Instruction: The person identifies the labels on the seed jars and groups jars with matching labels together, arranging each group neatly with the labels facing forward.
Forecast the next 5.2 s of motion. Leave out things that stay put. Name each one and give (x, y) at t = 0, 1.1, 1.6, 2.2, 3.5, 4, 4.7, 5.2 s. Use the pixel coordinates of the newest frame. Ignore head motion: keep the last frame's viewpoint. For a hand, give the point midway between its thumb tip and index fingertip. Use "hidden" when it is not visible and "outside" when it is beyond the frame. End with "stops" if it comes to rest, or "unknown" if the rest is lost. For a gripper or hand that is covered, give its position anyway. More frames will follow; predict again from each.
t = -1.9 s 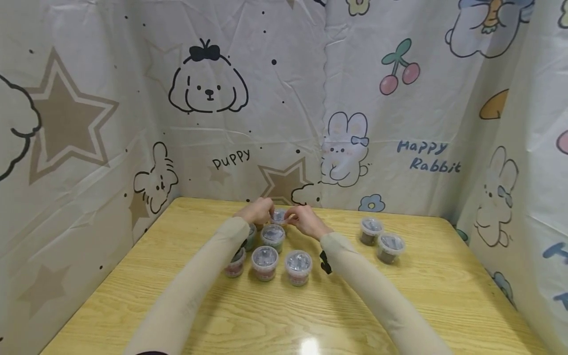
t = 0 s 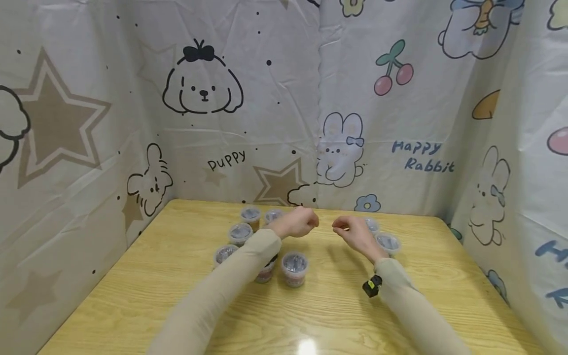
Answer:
seed jar with teal label: (388, 245) (388, 245) (388, 245) (385, 248) (366, 245) (348, 234) (338, 225) (334, 210)
left hand: (314, 223) (359, 237) (373, 243) (374, 249) (364, 241) (347, 229) (336, 213) (329, 213)
right hand: (331, 226) (387, 232) (389, 237) (385, 245) (371, 245) (356, 235) (349, 226) (348, 213)

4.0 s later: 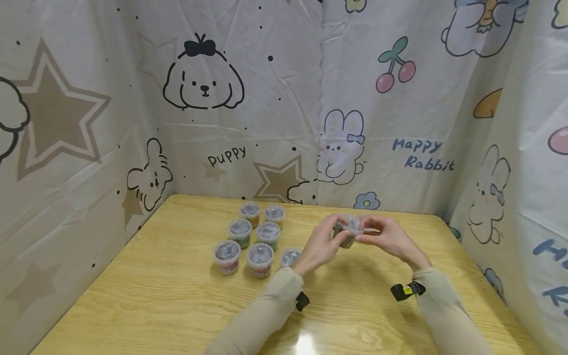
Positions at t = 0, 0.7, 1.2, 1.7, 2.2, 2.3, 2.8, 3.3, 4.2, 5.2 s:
seed jar with teal label: (347, 232) (337, 223) (334, 208) (330, 206) (330, 210) (329, 210) (328, 209) (325, 210) (319, 207) (307, 220)
left hand: (347, 226) (336, 210) (329, 210) (321, 209) (318, 207) (316, 207) (315, 208) (311, 208) (309, 211) (306, 215)
right hand: (356, 233) (348, 224) (348, 210) (342, 212) (340, 214) (339, 213) (334, 201) (333, 206) (330, 208) (316, 221)

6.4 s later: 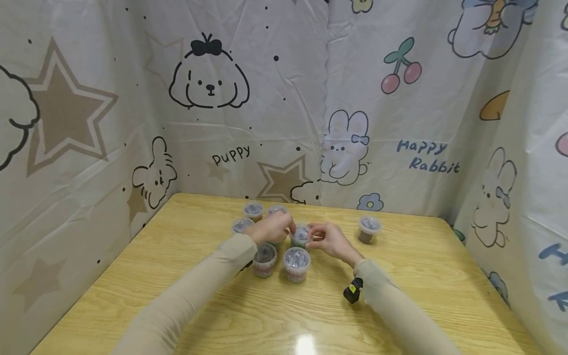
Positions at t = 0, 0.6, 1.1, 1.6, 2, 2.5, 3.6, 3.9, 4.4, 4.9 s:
left hand: (290, 233) (287, 231) (286, 230) (303, 228) (323, 231) (346, 232) (367, 228) (367, 230) (364, 234) (362, 227)
right hand: (307, 241) (305, 241) (303, 240) (316, 232) (338, 226) (369, 221) (378, 226) (376, 226) (373, 229) (368, 226)

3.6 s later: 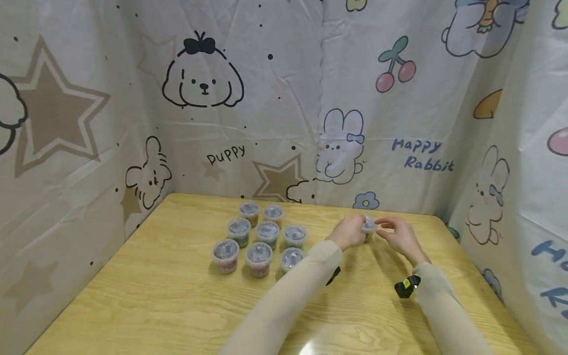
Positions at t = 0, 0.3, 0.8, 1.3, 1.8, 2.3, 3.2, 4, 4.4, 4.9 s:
seed jar with orange label: (367, 228) (366, 227) (365, 227) (362, 224) (354, 217) (337, 215) (313, 217) (309, 216) (313, 204) (315, 206)
left hand: (362, 227) (362, 229) (360, 233) (358, 226) (352, 214) (335, 210) (312, 210) (309, 203) stops
right hand: (373, 224) (371, 225) (368, 228) (363, 225) (358, 215) (342, 211) (322, 211) (321, 214) (325, 206) (327, 211)

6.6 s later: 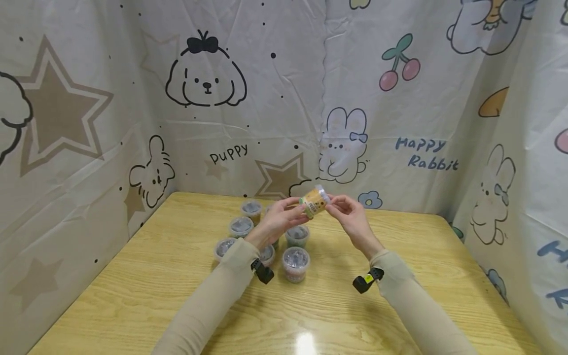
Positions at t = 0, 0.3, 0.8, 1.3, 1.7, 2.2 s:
seed jar with orange label: (314, 201) (315, 198) (309, 202) (306, 206) (304, 211) (302, 213)
left hand: (305, 203) (306, 200) (307, 195) (303, 205) (300, 211) (291, 213)
right hand: (326, 205) (325, 200) (316, 202) (310, 208) (309, 215) (307, 218)

